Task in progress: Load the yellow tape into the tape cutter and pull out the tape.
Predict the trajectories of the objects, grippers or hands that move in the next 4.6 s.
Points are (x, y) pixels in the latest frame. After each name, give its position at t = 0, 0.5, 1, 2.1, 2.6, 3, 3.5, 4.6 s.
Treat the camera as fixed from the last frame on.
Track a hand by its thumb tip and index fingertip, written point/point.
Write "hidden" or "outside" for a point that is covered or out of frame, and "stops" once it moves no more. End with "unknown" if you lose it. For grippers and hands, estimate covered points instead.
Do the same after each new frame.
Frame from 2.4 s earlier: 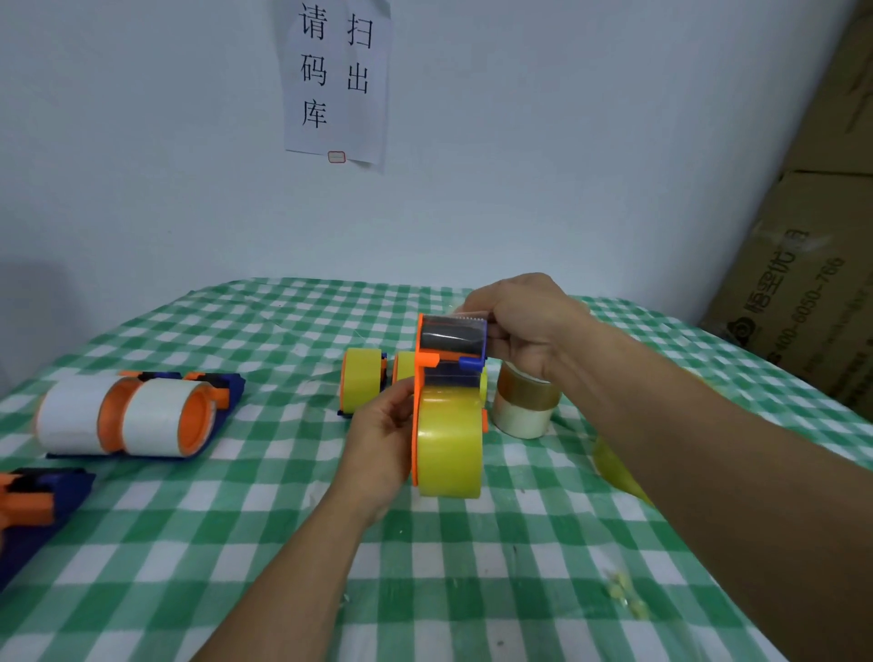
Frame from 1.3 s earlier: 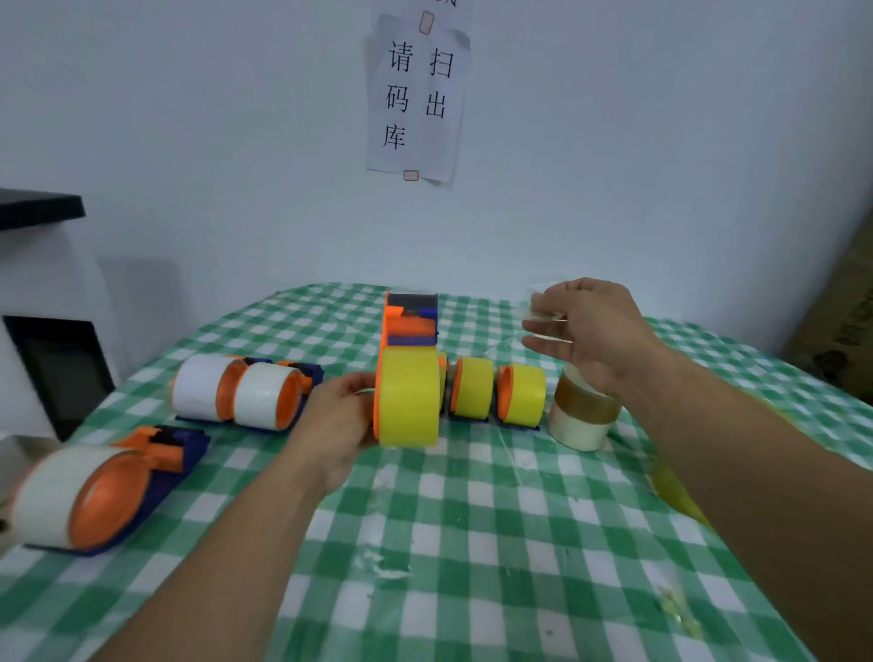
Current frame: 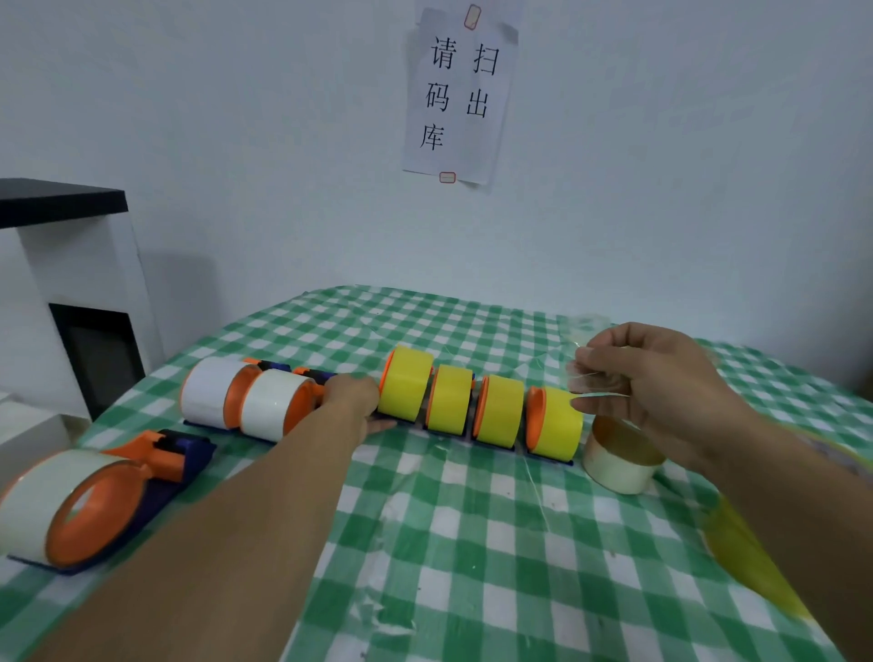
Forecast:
scrap of clear tape: (584, 348) (566, 356) (549, 358) (554, 416) (547, 430) (508, 438) (501, 445) (514, 459)
left hand: (370, 396)/(368, 386) (376, 380)/(387, 380) (390, 372)/(371, 373) (528, 441)/(534, 435) (516, 453)/(518, 439) (496, 453)/(498, 437) (502, 455)/(502, 440) (527, 476)/(532, 468)
right hand: (578, 359)/(584, 359) (566, 364)/(572, 364) (544, 364)/(553, 364) (547, 451)/(534, 457) (559, 453)/(536, 447) (522, 471)/(535, 462) (514, 473)/(512, 473) (538, 485)/(529, 474)

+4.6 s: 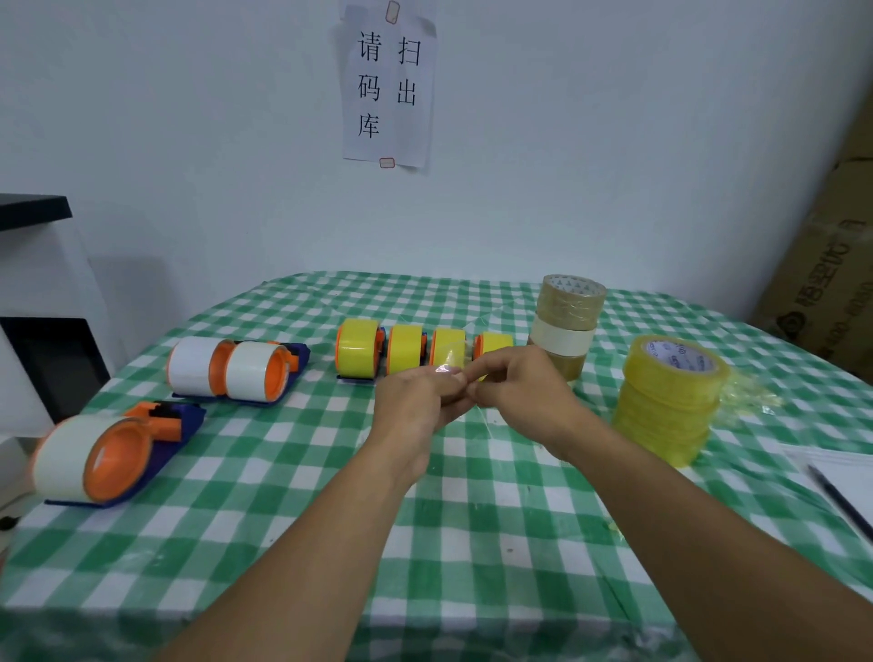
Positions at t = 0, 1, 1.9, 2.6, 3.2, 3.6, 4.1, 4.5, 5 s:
scrap of clear tape: (452, 374) (455, 388) (464, 383) (552, 429) (624, 511) (624, 518) stops
left hand: (462, 385)/(466, 380) (449, 390)/(461, 386) (463, 388)/(479, 390) (546, 434)/(559, 445) (589, 480)/(582, 502) (570, 478)/(568, 495) (555, 475)/(555, 489) (550, 474)/(552, 487) (529, 465)/(533, 477)
right hand: (470, 389)/(462, 382) (466, 390)/(448, 387) (467, 380)/(470, 382) (552, 441)/(558, 444) (625, 500)/(633, 517) (618, 507)/(628, 507) (627, 504)/(625, 502) (622, 503)/(619, 500) (598, 476)/(611, 481)

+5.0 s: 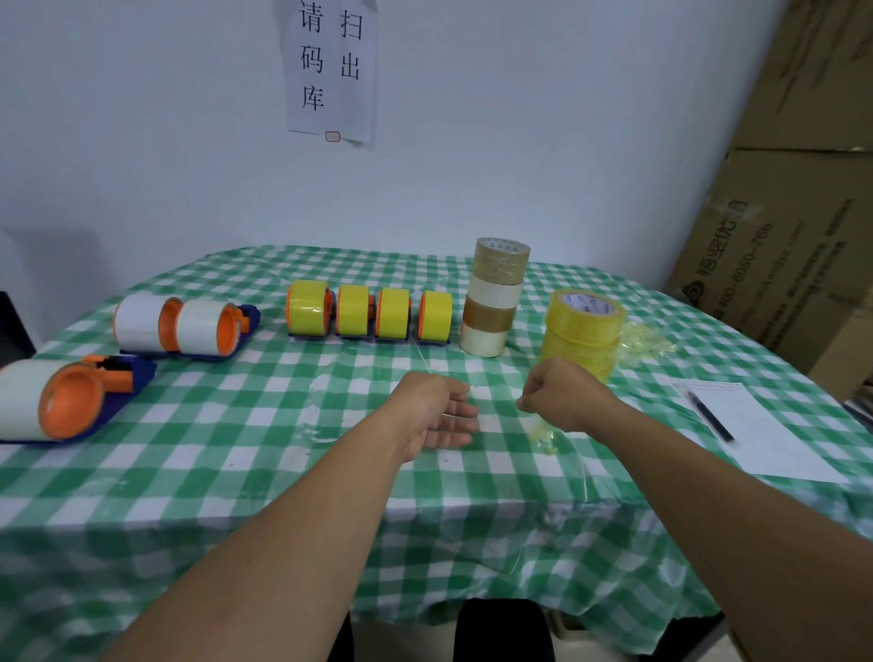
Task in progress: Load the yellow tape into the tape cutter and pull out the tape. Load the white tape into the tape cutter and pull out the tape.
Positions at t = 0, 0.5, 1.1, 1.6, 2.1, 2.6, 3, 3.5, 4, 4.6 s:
orange and blue tape cutter: (228, 328) (228, 328) (228, 328) (226, 312) (230, 302) (261, 258) (351, 278) (393, 253) (399, 256) (395, 272)
white tape roll: (203, 329) (203, 329) (203, 329) (203, 304) (206, 296) (261, 268) (353, 300) (393, 287) (401, 293) (397, 309)
left hand: (461, 390)/(464, 402) (345, 349)/(355, 355) (202, 312)/(188, 297) (190, 310)/(177, 298) (189, 302)/(185, 301) (224, 233)/(247, 255) (338, 264)/(362, 272) (384, 263)/(406, 265) (390, 281)/(422, 274) (391, 288)/(412, 286)
right hand: (519, 399)/(529, 403) (402, 351)/(416, 354) (246, 322)/(252, 327) (215, 329)/(207, 330) (220, 321)/(214, 314) (280, 274)/(271, 270) (372, 314)/(360, 301) (415, 251)/(412, 278) (412, 266)/(418, 282) (410, 286)/(406, 283)

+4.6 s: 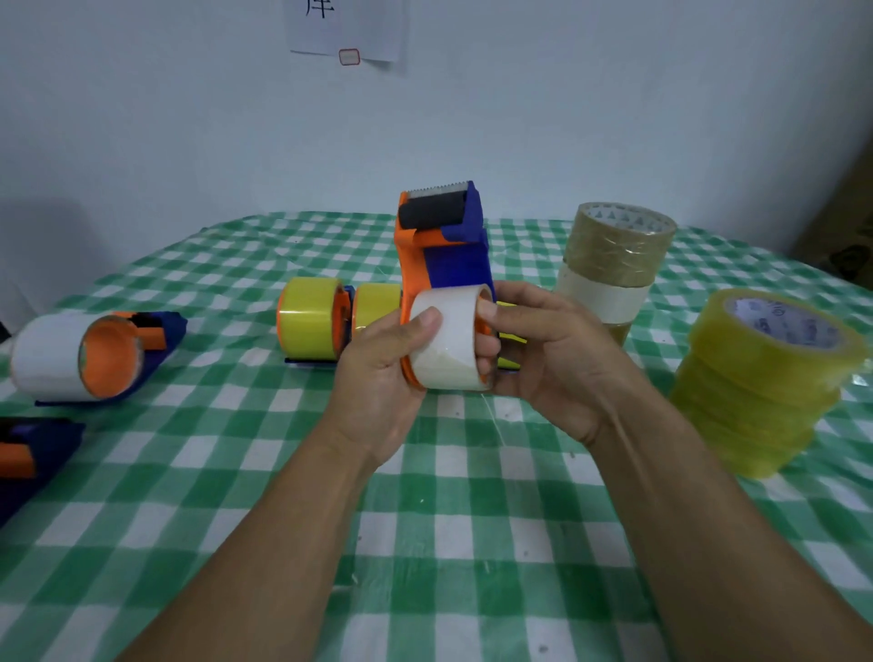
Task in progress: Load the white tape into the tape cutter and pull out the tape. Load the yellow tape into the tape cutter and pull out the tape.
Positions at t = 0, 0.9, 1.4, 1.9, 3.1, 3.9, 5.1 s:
orange and blue tape cutter: (443, 270) (411, 254) (414, 258) (448, 273) (412, 274) (439, 286) (496, 289)
white tape roll: (449, 338) (429, 322) (429, 326) (449, 344) (528, 348) (592, 422) (629, 417)
yellow tape roll: (779, 340) (779, 340) (779, 340) (779, 340) (779, 340) (779, 340) (732, 298)
left hand: (439, 309)/(474, 299) (397, 279)/(455, 302) (395, 281)/(451, 309) (433, 289)/(458, 299) (423, 287)/(441, 300) (445, 308)/(460, 317) (527, 317)/(530, 310)
right hand: (472, 306)/(463, 292) (489, 322)/(477, 316) (489, 330)/(484, 295) (447, 313)/(459, 311) (517, 309)/(523, 300) (542, 431)/(581, 382) (778, 327)/(770, 310)

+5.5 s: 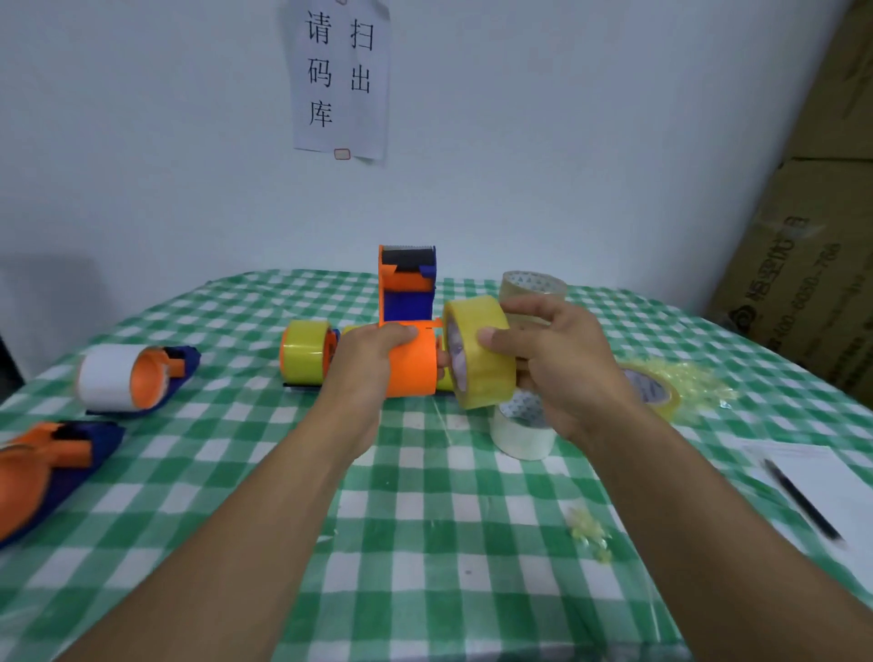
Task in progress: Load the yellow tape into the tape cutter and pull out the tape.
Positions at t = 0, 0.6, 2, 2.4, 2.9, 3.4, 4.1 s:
orange and blue tape cutter: (408, 318) (389, 325) (407, 317) (412, 320) stops
yellow tape roll: (479, 352) (427, 359) (399, 368) (404, 371) stops
left hand: (418, 327)/(430, 336) (397, 317)/(404, 324) (410, 348)/(433, 367) (409, 332)/(439, 357) (418, 358)/(439, 362) (409, 371)/(437, 362) (405, 359)/(436, 365)
right hand: (471, 335)/(495, 305) (427, 330)/(443, 314) (419, 335)/(430, 382) (412, 362)/(408, 363) (423, 344)/(435, 383) (417, 374)/(409, 352) (412, 357)/(413, 370)

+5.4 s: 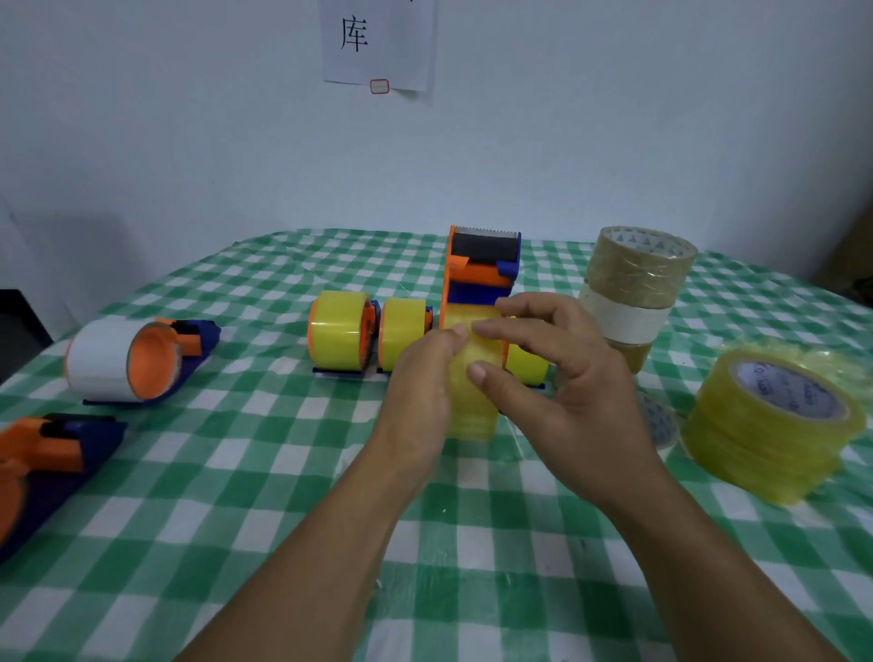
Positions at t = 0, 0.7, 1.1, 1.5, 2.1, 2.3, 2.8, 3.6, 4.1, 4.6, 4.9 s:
orange and blue tape cutter: (479, 296) (478, 297) (487, 317) (499, 324) (503, 329) (503, 329) (499, 319) (507, 320) (511, 322) (498, 329) (490, 329)
yellow tape roll: (472, 374) (474, 386) (491, 392) (491, 398) (490, 402) (489, 403) (490, 389) (494, 391) (498, 393) (484, 401) (478, 399)
left hand: (472, 326)/(496, 334) (466, 297)/(522, 370) (521, 344)/(528, 373) (522, 369)/(529, 383) (523, 367)/(529, 385) (521, 367)/(529, 384) (518, 341)/(530, 374) (526, 357)/(530, 377) (535, 390)/(536, 374) (485, 318)/(531, 361) (484, 321)/(525, 362)
right hand: (478, 369)/(474, 325) (479, 331)/(481, 347) (521, 280)/(519, 292) (519, 267)/(523, 272) (539, 276)/(511, 282) (523, 278)/(513, 281) (497, 254)/(521, 278) (521, 223)/(531, 236) (524, 215)/(539, 228) (512, 229)/(519, 236) (508, 227)/(518, 233)

